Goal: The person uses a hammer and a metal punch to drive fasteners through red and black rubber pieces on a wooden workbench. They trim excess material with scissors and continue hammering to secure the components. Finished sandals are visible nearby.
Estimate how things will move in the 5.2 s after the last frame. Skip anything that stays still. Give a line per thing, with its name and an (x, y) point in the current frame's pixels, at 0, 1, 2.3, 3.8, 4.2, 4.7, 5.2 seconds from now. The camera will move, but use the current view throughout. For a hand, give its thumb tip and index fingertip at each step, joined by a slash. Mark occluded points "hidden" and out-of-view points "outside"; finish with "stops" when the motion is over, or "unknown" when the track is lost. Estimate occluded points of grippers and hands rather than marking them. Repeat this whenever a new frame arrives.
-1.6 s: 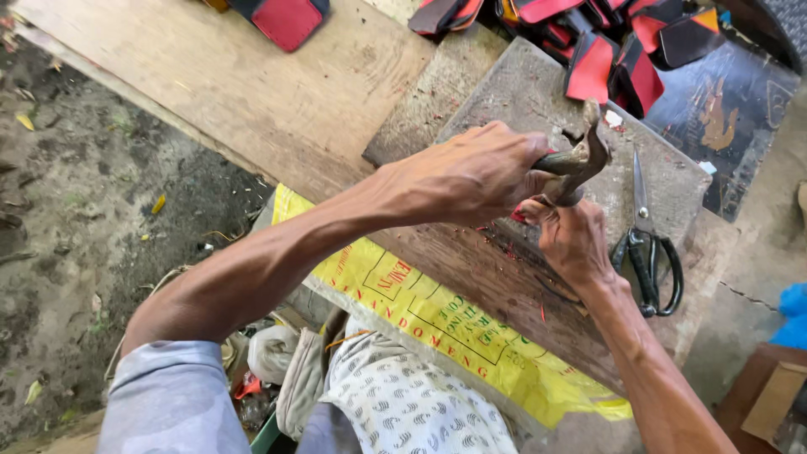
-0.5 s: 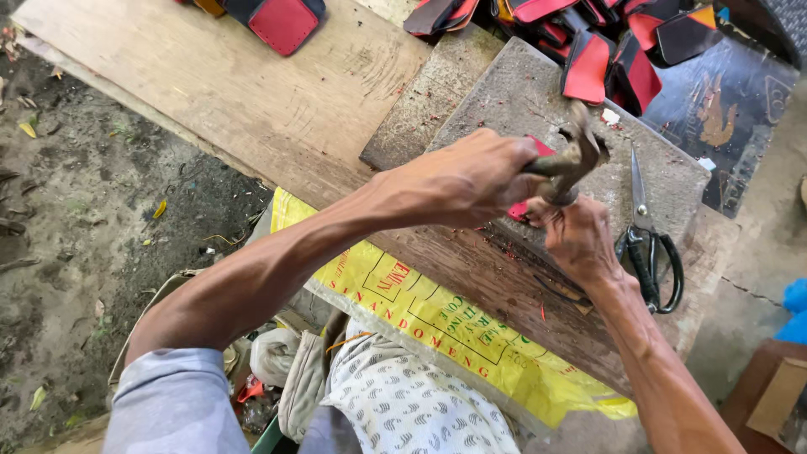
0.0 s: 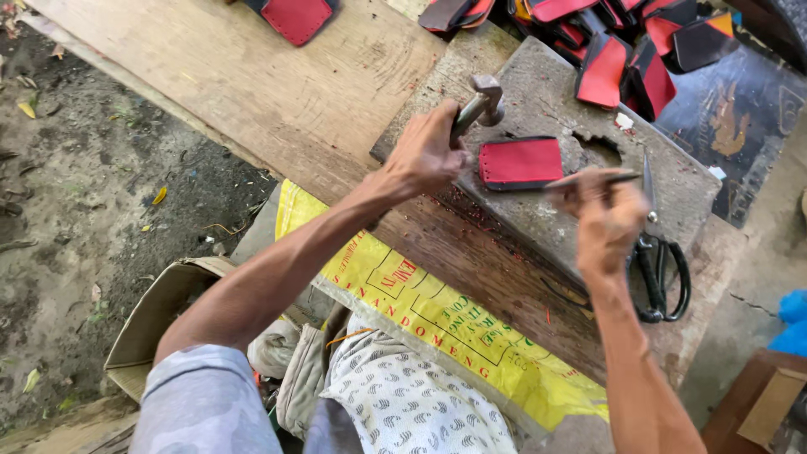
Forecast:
claw hammer: (464, 117) (478, 120) (486, 102) (455, 98) (462, 94) (476, 113) (545, 116)
metal punch: (593, 180) (545, 162) (558, 199) (532, 178) (530, 179) (522, 178) hidden
red and black rubber piece: (521, 163) (511, 179) (535, 166) (493, 153) stops
left hand: (462, 146)/(454, 132) (493, 144)/(476, 138) (510, 127)/(491, 118) (461, 128)/(454, 106) (471, 127)/(451, 110) (501, 143)/(469, 131) (556, 137)/(530, 129)
right hand: (585, 166)/(575, 180) (545, 152)/(539, 161) (541, 179)/(554, 177) (518, 173)/(516, 179) (514, 175)/(512, 179) (497, 178)/(506, 181) (519, 183)/(523, 189)

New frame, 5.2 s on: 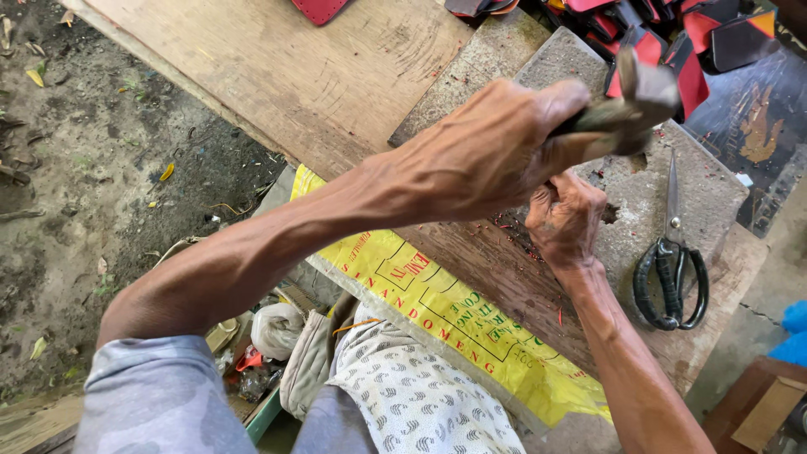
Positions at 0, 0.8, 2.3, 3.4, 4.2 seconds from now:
claw hammer: (593, 119) (555, 154) (519, 121) (504, 98) (449, 112)
metal punch: hidden hidden (595, 156) (564, 173) (557, 173)
red and black rubber piece: (523, 155) (523, 155) (564, 155) (557, 158) (550, 163)
left hand: (604, 143)/(572, 131) (546, 168)/(520, 161) (521, 159)/(519, 136) (508, 128)/(508, 118) (468, 129)/(446, 137)
right hand: (546, 183)/(550, 190) (532, 178)/(543, 189) (609, 146)/(595, 153) (550, 170)/(549, 173) (537, 167)/(535, 171)

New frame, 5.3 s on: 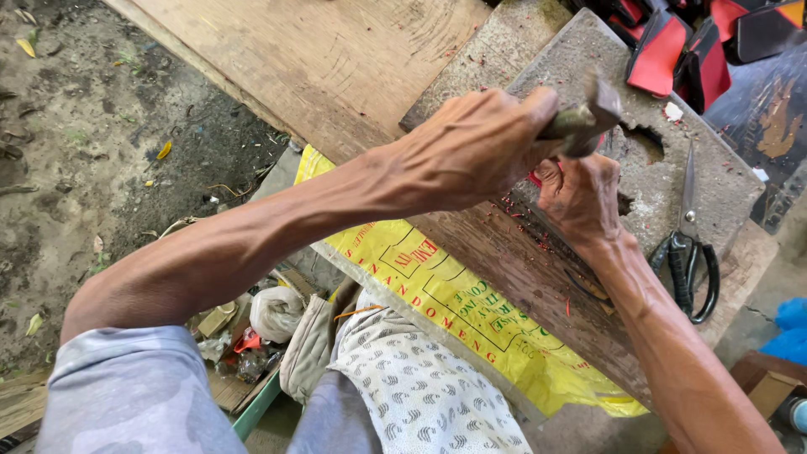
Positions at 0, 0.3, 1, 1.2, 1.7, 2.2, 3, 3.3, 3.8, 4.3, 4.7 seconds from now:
claw hammer: (564, 124) (592, 5) (539, 108) (547, 110) (586, 100) (574, 123) (526, 161) (526, 132) (537, 85) (619, 26) (581, 116)
metal punch: hidden hidden (569, 157) (565, 157) (554, 160) (566, 162) (584, 165) (583, 179) (579, 168) (569, 164) (569, 168)
left hand: (585, 132)/(567, 104) (605, 63)/(616, 22) (542, 132)/(520, 110) (546, 134)/(522, 124) (599, 123)/(562, 109) (583, 146)/(559, 124) (515, 168)/(495, 158) (508, 140)/(498, 138) (544, 110)/(512, 104) (622, 114)/(615, 92) (563, 133)/(540, 135)
right hand: (541, 159)/(543, 165) (553, 168)/(549, 162) (552, 151)/(553, 156) (546, 156)/(550, 161) (545, 166)/(552, 174) (548, 162)/(548, 166) (576, 155)/(574, 166) (571, 171)/(567, 179) (558, 164)/(556, 173) (550, 165)/(551, 174) (561, 163)/(558, 172)

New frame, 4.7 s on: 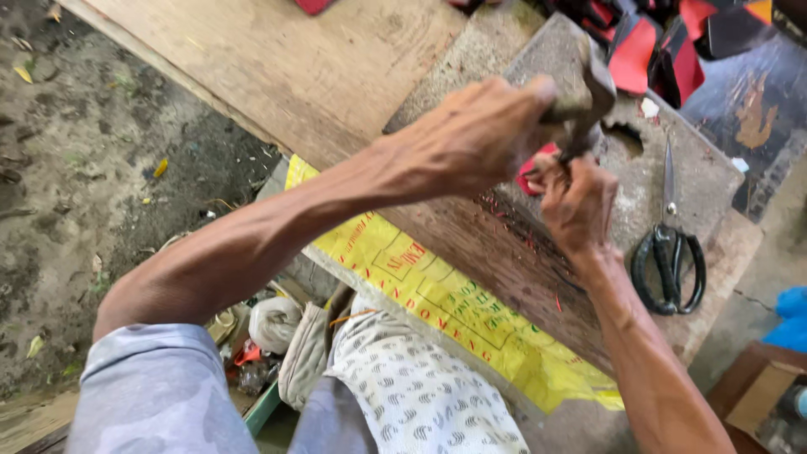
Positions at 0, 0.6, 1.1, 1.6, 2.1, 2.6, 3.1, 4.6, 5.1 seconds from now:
claw hammer: (561, 111) (646, 24) (567, 113) (577, 102) (656, 53) (532, 120) (477, 103) (476, 76) (546, 112)
metal punch: (555, 164) (561, 166) (577, 174) (569, 171) (561, 173) (589, 161) (642, 189) (540, 152) hidden
left hand: (545, 128)/(523, 132) (633, 66)/(637, 33) (560, 134)/(533, 130) (578, 128)/(548, 112) (663, 90)/(647, 61) (534, 136)/(524, 142) (479, 137)/(486, 119) (480, 113)/(457, 94) (566, 115)/(539, 104)
right hand: (546, 159)/(544, 168) (550, 169)/(546, 181) (559, 167)/(554, 178) (552, 170)/(546, 179) (556, 176)/(549, 172) (581, 157)/(575, 169) (638, 177)/(627, 183) (520, 149)/(518, 158) (526, 150)/(528, 170)

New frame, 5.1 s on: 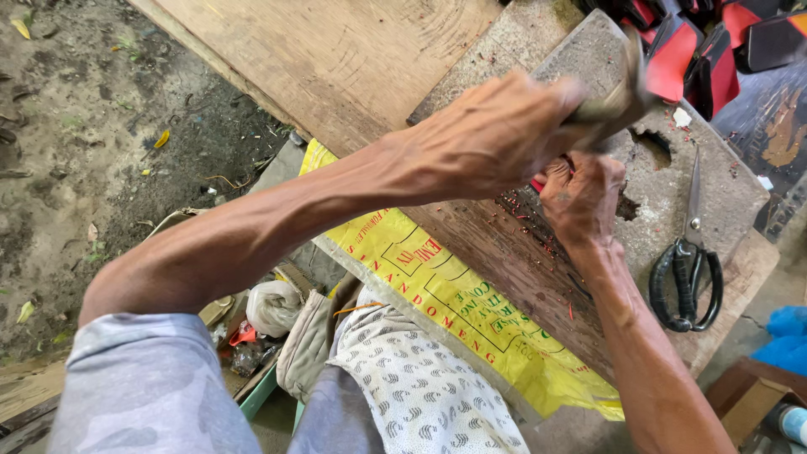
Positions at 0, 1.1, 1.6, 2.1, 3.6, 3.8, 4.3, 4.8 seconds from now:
claw hammer: (588, 113) (531, 111) (527, 70) (610, 43) (595, 119) (578, 105) (535, 121) (560, 96)
metal punch: hidden (582, 160) (571, 157) (560, 156) (576, 166) (580, 168) (599, 180) (587, 170)
red and black rubber piece: (538, 183) (557, 171) (547, 175) (547, 175) (547, 175) (547, 175) (556, 180) (554, 180)
left hand: (611, 118)/(580, 104) (509, 148)/(508, 112) (529, 108)/(506, 84) (598, 99)/(598, 84) (570, 131)/(552, 126) (573, 133)/(539, 124) (524, 157)/(511, 123) (564, 132)/(537, 114)
right hand: (551, 151)/(551, 171) (573, 153)/(568, 160) (553, 153)/(550, 163) (539, 154)/(543, 163) (558, 166)/(559, 172) (566, 167)/(565, 171) (593, 170)/(588, 175) (572, 166)/(565, 175)

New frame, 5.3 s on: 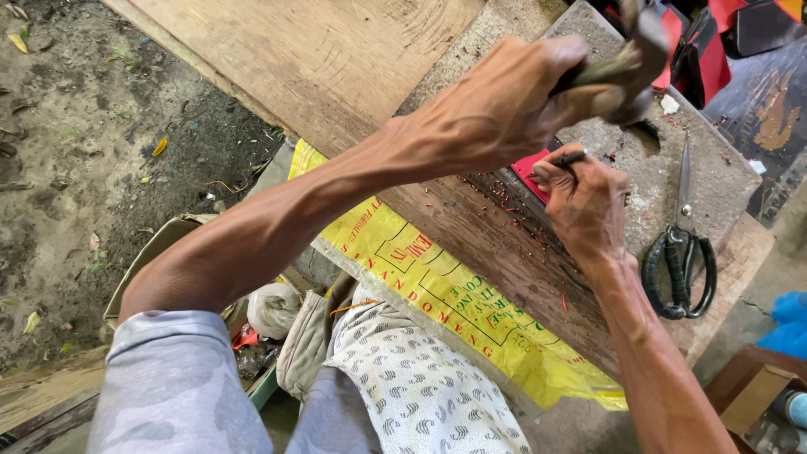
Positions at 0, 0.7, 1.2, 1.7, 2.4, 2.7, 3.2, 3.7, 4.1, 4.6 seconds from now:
claw hammer: (599, 73) (586, 97) (591, 87) (590, 109) (588, 138) (538, 147) (508, 134) (513, 90) (572, 81) hidden
metal punch: (562, 161) (580, 169) (575, 168) (595, 177) (624, 191) (637, 197) (580, 161) (569, 159) (564, 159) hidden
left hand: (610, 106)/(575, 93) (586, 122)/(549, 114) (588, 119)/(553, 102) (630, 132)/(606, 107) (579, 140)/(558, 143) (537, 157)/(515, 154) (508, 148)/(493, 140) (512, 119)/(494, 101) (576, 120)/(540, 104) (618, 100)/(581, 97)
right hand: (542, 159)/(544, 167) (565, 165)/(564, 173) (557, 165)/(555, 174) (559, 175)/(558, 188) (548, 172)/(548, 170) (630, 175)/(617, 184) (570, 154)/(560, 163) (551, 154)/(549, 164) (545, 154)/(546, 164) (553, 168)/(548, 174)

